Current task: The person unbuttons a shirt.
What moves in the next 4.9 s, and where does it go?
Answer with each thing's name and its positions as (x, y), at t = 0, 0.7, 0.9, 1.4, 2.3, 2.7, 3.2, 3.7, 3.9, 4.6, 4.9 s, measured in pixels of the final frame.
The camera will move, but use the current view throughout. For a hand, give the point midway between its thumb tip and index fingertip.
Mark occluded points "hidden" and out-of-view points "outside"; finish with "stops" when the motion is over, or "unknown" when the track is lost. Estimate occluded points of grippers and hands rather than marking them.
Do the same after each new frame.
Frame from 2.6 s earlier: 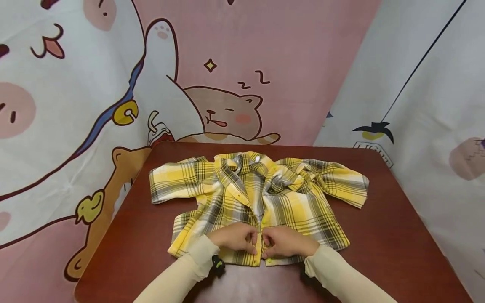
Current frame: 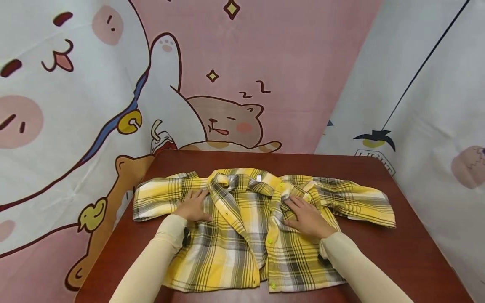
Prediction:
left hand: (216, 203) (220, 176) (225, 175) (241, 201) (239, 185) (233, 189) (236, 179) (239, 165) (233, 171) (252, 177) (262, 191)
right hand: (290, 211) (254, 245) (259, 247) (262, 239) (291, 192) (284, 195) (289, 181) (287, 165) (267, 189) (266, 214) (291, 192)

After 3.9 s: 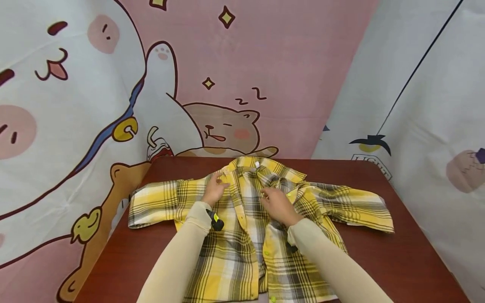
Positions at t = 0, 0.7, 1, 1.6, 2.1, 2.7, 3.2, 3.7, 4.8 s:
left hand: (230, 177) (250, 183) (259, 196) (281, 220) (266, 226) (258, 215) (260, 215) (257, 206) (283, 234)
right hand: (264, 195) (264, 220) (288, 198) (297, 191) (267, 191) (278, 188) (275, 184) unknown

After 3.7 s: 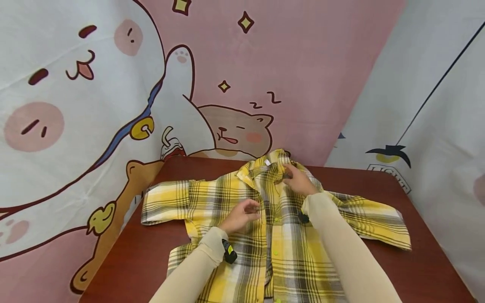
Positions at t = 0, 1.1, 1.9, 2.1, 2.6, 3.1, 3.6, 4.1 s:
left hand: (266, 211) (292, 241) (285, 236) (287, 234) (282, 231) (285, 226) (288, 235) (282, 226)

